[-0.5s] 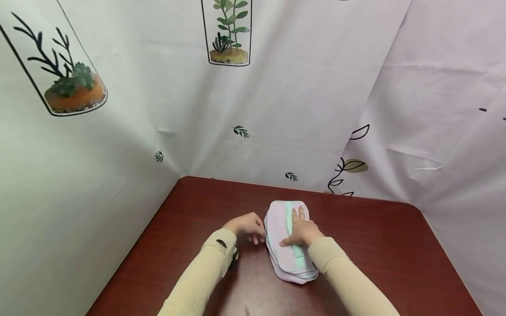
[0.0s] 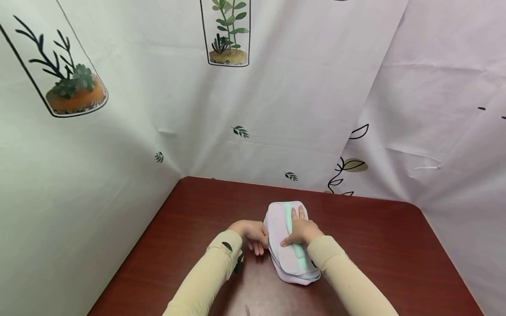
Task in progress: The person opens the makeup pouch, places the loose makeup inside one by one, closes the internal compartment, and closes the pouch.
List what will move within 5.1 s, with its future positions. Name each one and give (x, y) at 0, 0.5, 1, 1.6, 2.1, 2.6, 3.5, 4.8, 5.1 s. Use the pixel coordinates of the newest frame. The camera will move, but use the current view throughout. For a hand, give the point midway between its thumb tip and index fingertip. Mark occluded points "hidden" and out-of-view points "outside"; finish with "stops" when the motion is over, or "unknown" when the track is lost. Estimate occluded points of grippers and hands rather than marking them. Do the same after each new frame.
lilac makeup pouch with mint handle: (291, 242) (290, 236) (291, 222) (290, 222) (290, 222) (295, 220) (298, 223) stops
left hand: (262, 252) (267, 248) (264, 213) (260, 214) (254, 237) (256, 238) (257, 229) (262, 240) (262, 237)
right hand: (286, 228) (291, 219) (300, 209) (283, 230) (283, 228) (283, 224) (294, 220) (315, 207) (324, 214)

